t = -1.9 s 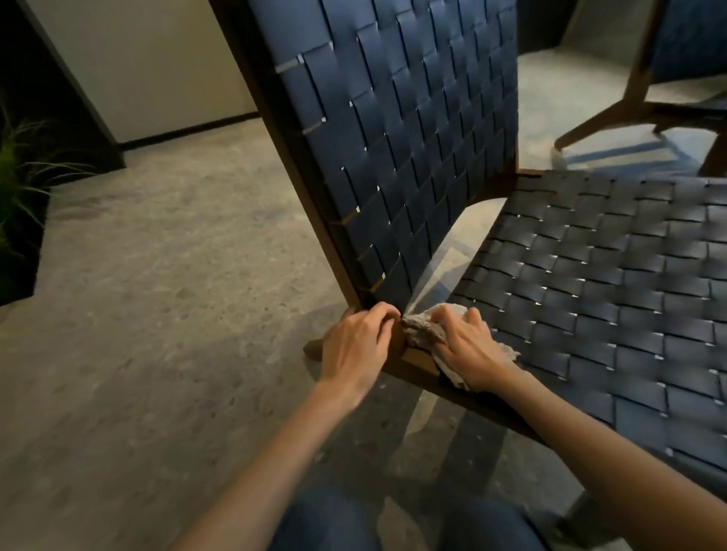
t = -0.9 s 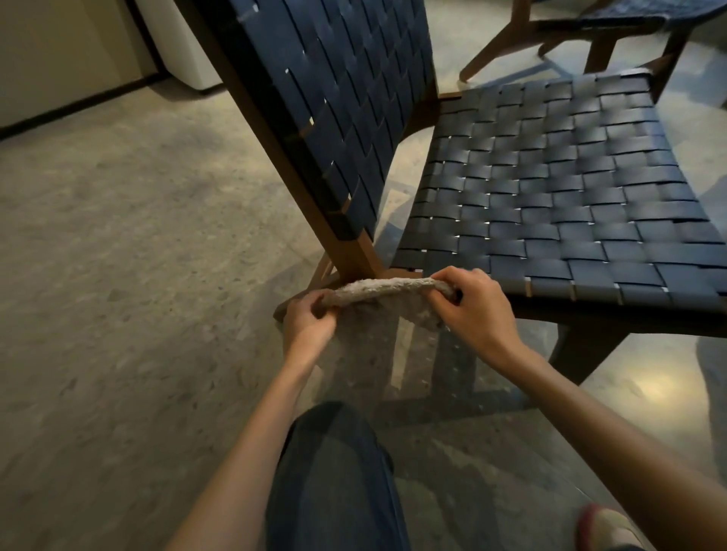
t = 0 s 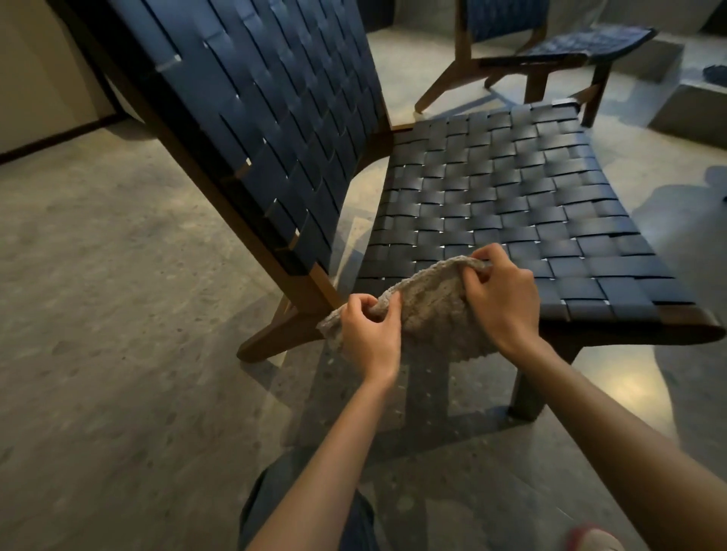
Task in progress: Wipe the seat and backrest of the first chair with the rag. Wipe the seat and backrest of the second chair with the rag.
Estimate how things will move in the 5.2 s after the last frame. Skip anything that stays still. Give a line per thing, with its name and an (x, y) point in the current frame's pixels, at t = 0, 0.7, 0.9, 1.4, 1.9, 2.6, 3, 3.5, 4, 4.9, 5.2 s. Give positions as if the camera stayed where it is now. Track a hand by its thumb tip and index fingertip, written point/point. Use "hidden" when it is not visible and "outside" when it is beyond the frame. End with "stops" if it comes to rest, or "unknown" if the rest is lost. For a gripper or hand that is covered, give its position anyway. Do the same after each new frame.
grey fluffy rag: (429, 307) (467, 204) (524, 43) hidden hidden outside outside outside outside outside (221, 86)
left hand: (397, 292)/(383, 302) (434, 170)/(424, 172) outside/(456, 1) unknown
right hand: (463, 263)/(468, 258) (500, 170)/(496, 169) outside/(576, 7) outside unknown

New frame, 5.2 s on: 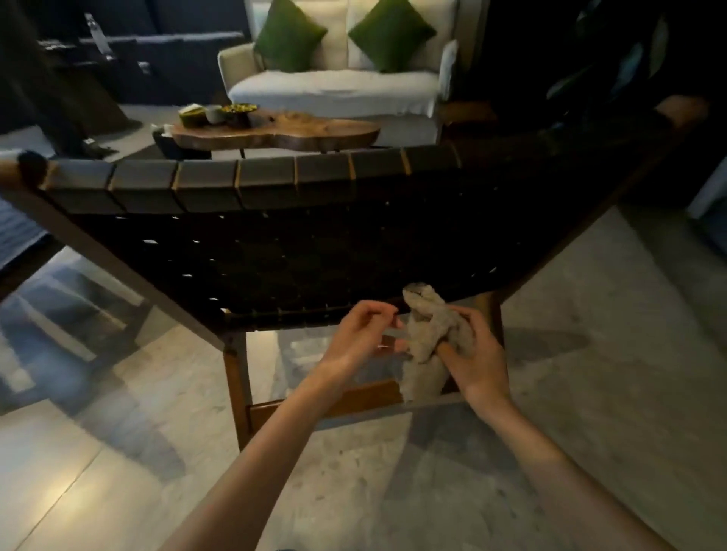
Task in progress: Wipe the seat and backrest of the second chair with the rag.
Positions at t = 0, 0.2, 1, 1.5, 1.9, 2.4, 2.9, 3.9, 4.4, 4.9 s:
grey fluffy rag: (431, 333) (477, 322) (543, 194) (551, 205) (515, 240) (485, 268) (539, 235) (453, 279) (478, 208) (436, 249)
left hand: (390, 311)/(396, 308) (426, 329)/(436, 309) (429, 272)/(457, 229) (431, 268)/(460, 228) (427, 264)/(461, 226) (417, 279)/(445, 243) (408, 275)/(432, 232) (367, 268)/(417, 237) (355, 253)/(398, 226) (350, 252)/(393, 225)
right hand: (433, 340)/(442, 311) (477, 322)/(498, 297) (519, 215)/(574, 168) (541, 219)/(542, 204) unknown

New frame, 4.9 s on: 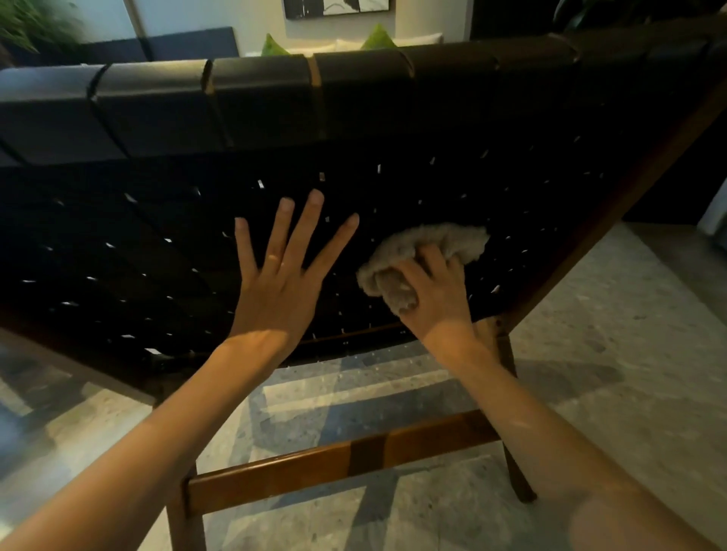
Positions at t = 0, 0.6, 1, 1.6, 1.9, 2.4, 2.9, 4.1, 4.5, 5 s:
grey fluffy rag: (416, 257) (404, 263) (366, 179) (356, 319) (266, 216) (281, 253) (298, 333) (185, 241) (181, 340) (81, 219)
left hand: (298, 264)/(344, 217) (300, 276)/(304, 221) (262, 284)/(266, 229) (252, 297)/(260, 243) (214, 312)/(200, 244) (176, 310)/(157, 240) (167, 325)/(149, 254) outside outside (4, 304)/outside
right hand: (393, 288)/(390, 254) (373, 296)/(390, 258) (340, 230)/(336, 178) (350, 360)/(336, 329) (256, 255)/(239, 207) (272, 291)/(243, 251) (294, 359)/(262, 332) (152, 270)/(127, 242) (185, 368)/(162, 342) (73, 267)/(43, 218)

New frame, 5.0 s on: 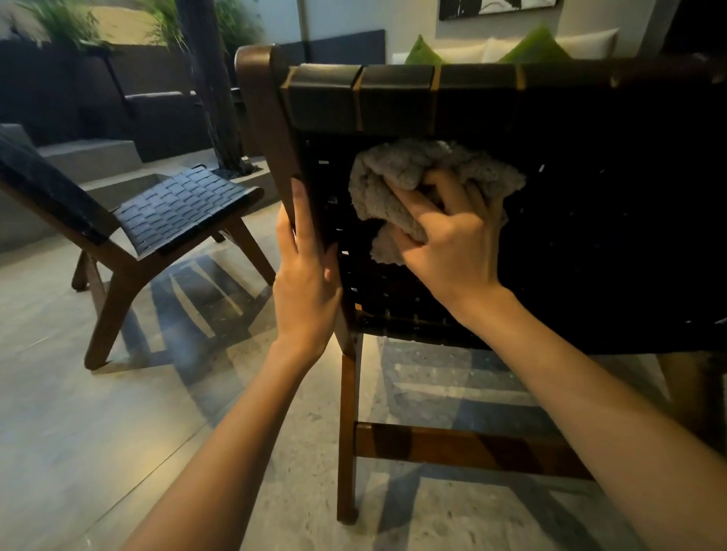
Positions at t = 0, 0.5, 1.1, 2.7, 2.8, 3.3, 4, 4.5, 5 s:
grey fluffy rag: (420, 185) (410, 306) (357, 183) (441, 326) (466, 327) (607, 332) (587, 347) (558, 335) (592, 337)
left hand: (342, 244)/(293, 183) (342, 243)/(295, 192) (321, 259)/(280, 195) (413, 386)/(409, 349) (430, 383)/(428, 344) (516, 359)/(523, 329) (492, 357)/(501, 321) (485, 347)/(495, 319) (485, 351)/(517, 321)
right hand: (399, 223)/(395, 181) (394, 319)/(388, 298) (345, 197)/(353, 164) (453, 339)/(441, 316) (479, 341)/(473, 323) (630, 357)/(618, 336) (608, 359)/(603, 329) (520, 361)/(538, 333) (587, 361)/(583, 331)

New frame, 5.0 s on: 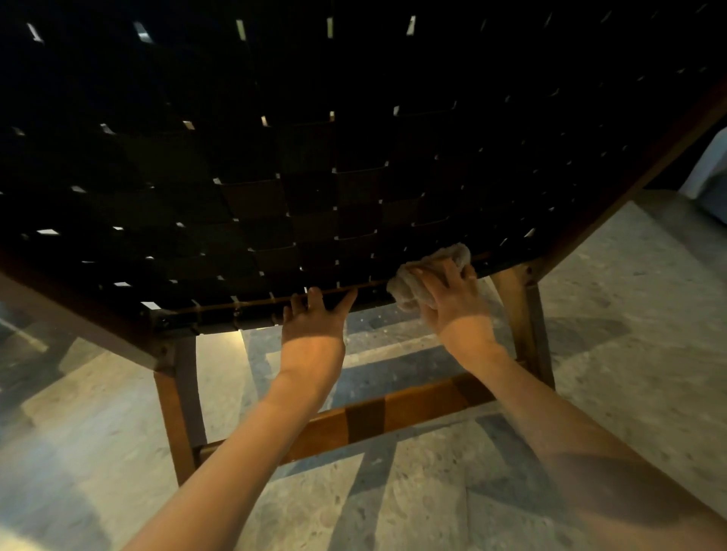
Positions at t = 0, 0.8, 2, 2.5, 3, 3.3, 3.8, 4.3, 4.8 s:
grey fluffy rag: (426, 275) (449, 266) (441, 267) (533, 244) (416, 289) (295, 310) (99, 286) outside (123, 304)
left hand: (321, 319)/(350, 276) (324, 320)/(349, 277) (329, 316)/(351, 277) (328, 317)/(352, 274) (293, 335)/(303, 287) (174, 371)/(177, 324) outside outside (8, 326)/outside
right hand: (426, 301)/(416, 271) (432, 285)/(436, 268) (419, 294)/(428, 275) (521, 252)/(520, 250) (397, 306)/(402, 288) (277, 324)/(278, 313) (61, 305)/(78, 248) outside (104, 322)/(92, 294)

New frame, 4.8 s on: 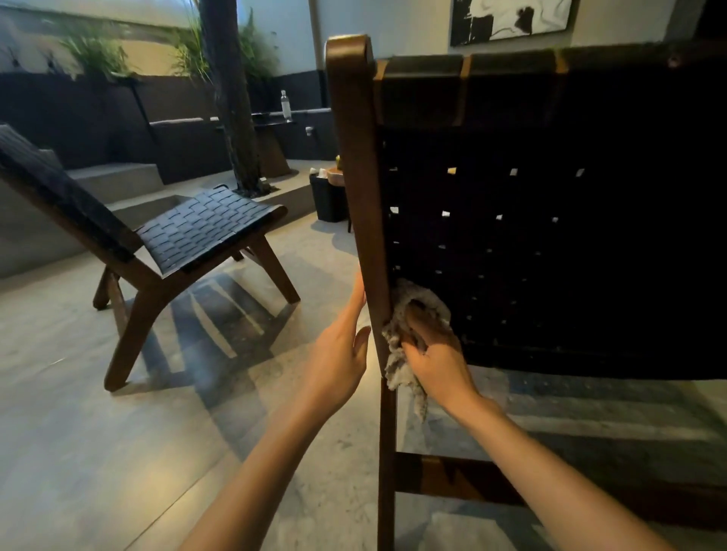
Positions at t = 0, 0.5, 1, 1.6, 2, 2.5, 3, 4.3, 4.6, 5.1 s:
grey fluffy rag: (411, 324) (416, 336) (498, 350) outside outside outside outside outside outside outside
left hand: (368, 324)/(366, 265) (375, 348)/(370, 295) (431, 385)/(429, 347) outside outside outside outside outside outside outside
right hand: (399, 334)/(391, 312) (405, 356)/(400, 347) (489, 370)/(483, 357) outside outside outside outside outside outside outside

